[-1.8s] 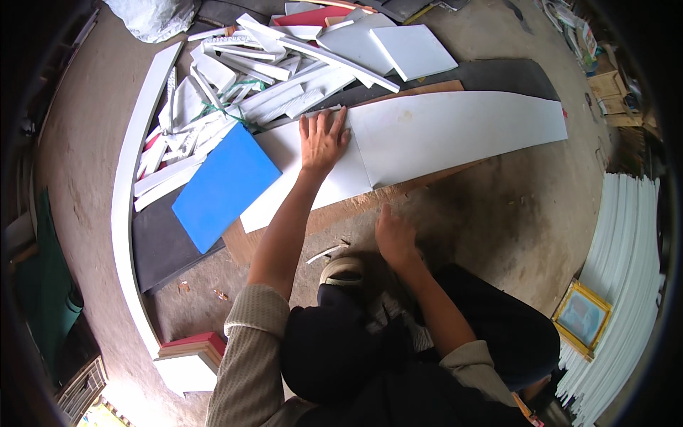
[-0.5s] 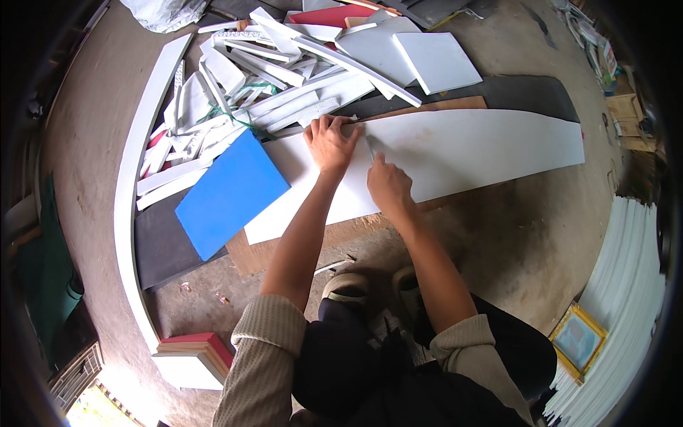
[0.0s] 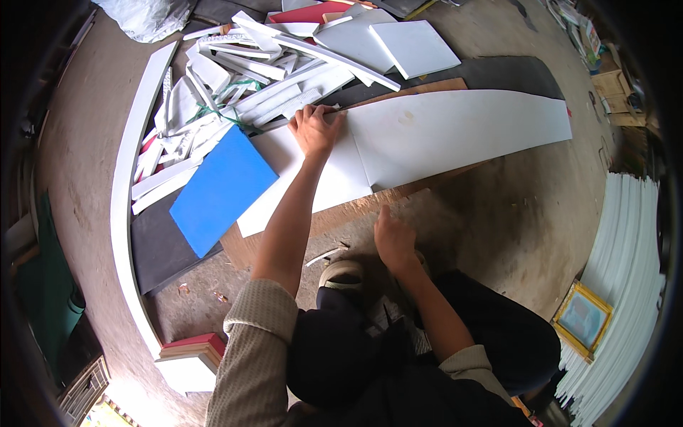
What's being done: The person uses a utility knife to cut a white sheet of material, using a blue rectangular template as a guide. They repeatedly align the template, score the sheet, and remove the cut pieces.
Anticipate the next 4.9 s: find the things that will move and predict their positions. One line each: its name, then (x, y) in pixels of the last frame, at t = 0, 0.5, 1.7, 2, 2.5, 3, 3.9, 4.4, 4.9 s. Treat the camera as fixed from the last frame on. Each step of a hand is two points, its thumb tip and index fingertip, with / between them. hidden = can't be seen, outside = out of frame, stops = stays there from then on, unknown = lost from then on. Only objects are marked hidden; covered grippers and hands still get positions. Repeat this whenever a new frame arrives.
red utility knife: (380, 203) (401, 201) (473, 189) (450, 192) (426, 175) (399, 157) (390, 224) (389, 178) (600, 225)
long white foam sheet: (416, 138) (423, 137) (494, 160) (484, 157) (472, 151) (460, 148) (427, 132) (474, 73) (474, 73)
white rectangular foam piece: hidden hidden hidden hidden hidden hidden hidden (276, 140) (348, 106)
left hand: (343, 115)/(330, 111) (345, 141)/(329, 110) (377, 129)/(362, 115) (372, 124)/(360, 111) (375, 120)/(365, 112) (381, 128)/(371, 117) (383, 125)/(374, 110) (370, 111)/(362, 100) (326, 46)/(321, 37)
right hand: (379, 221)/(387, 215) (394, 198)/(401, 196) (403, 154)/(409, 149) (389, 160)/(398, 149) (381, 154)/(388, 151) (375, 144)/(380, 139) (367, 170)/(376, 169) (385, 182)/(392, 185) (447, 98)/(465, 88)

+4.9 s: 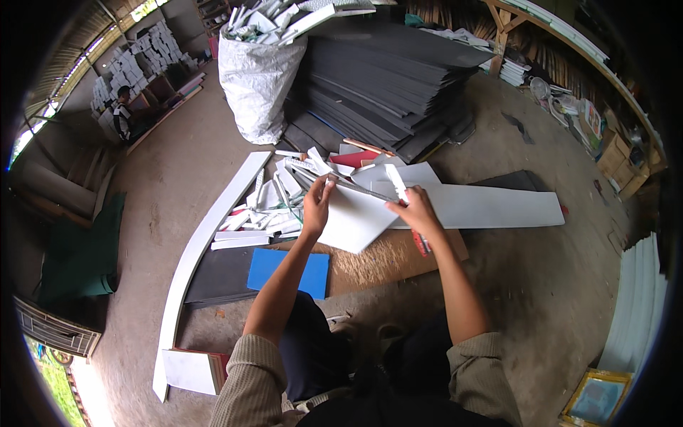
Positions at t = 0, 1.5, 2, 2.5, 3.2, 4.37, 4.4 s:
red utility knife: (413, 221) (324, 288) (343, 241) (345, 248) stops
blue rectangular template: (288, 272) (236, 285) (268, 276) (269, 281) (294, 280) (300, 269) (300, 268)
white rectangular foam piece: (352, 216) (291, 263) (307, 250) (302, 250) (312, 259) (294, 251) (292, 249)
left hand: (333, 183)/(334, 179) (226, 290)/(220, 294) (251, 287)/(250, 290) (253, 294)/(253, 297) (279, 286)/(275, 286) (290, 288)/(278, 276) (290, 287)/(278, 276)
right hand: (388, 206)/(404, 201) (324, 282)/(327, 283) (355, 244)/(355, 229) (317, 244)/(317, 235) (324, 272)/(324, 261) (320, 265)/(320, 245) (320, 265)/(320, 245)

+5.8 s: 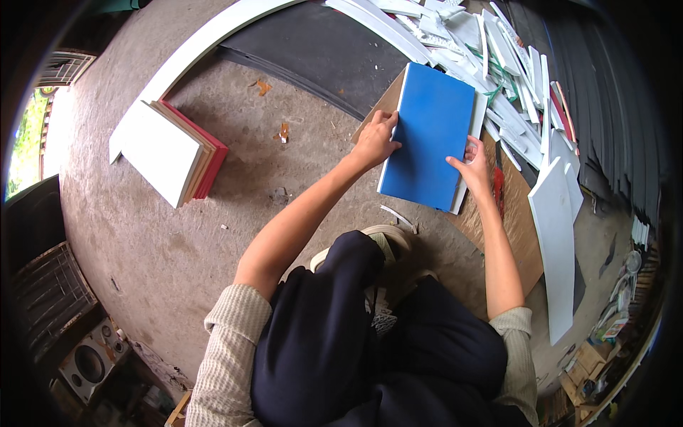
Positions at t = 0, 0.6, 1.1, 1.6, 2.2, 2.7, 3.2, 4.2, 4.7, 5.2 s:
red utility knife: (498, 184) (498, 184) (498, 184) (498, 184) (498, 184) (500, 162) (471, 141) (446, 238) (479, 147) (464, 192)
white rectangular foam piece: (475, 128) (476, 124) (512, 138) (512, 138) (512, 138) (514, 153) (513, 164) stops
left hand: (397, 144)/(397, 112) (410, 129)/(400, 95) (408, 109)/(421, 60) (415, 148)/(442, 100) (429, 200)/(450, 151) (429, 175)/(454, 117) (430, 178)/(450, 117) unknown
right hand: (448, 159)/(468, 137) (447, 159)/(468, 136) (442, 161)/(465, 132) (437, 160)/(461, 131) (466, 158)/(482, 145) (482, 168)/(492, 163) (467, 103)/(462, 113) (438, 232)/(440, 235) (474, 111)/(476, 112) (456, 158)/(456, 162)

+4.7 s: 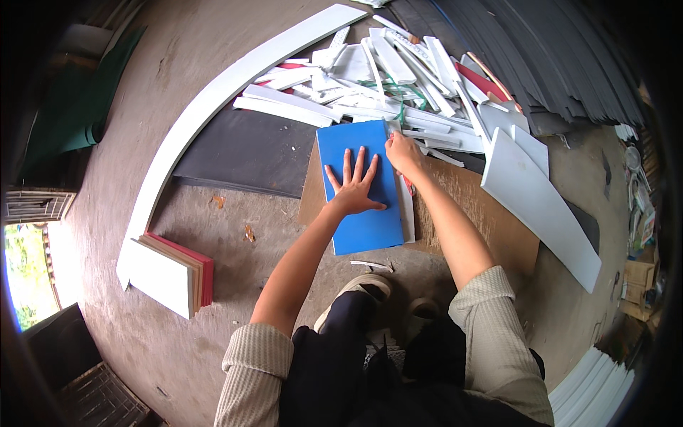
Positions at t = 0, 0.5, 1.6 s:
red utility knife: (403, 173) (409, 219) (396, 167)
right hand: (390, 138)/(394, 137) (393, 190)/(397, 192) (384, 138)/(388, 141)

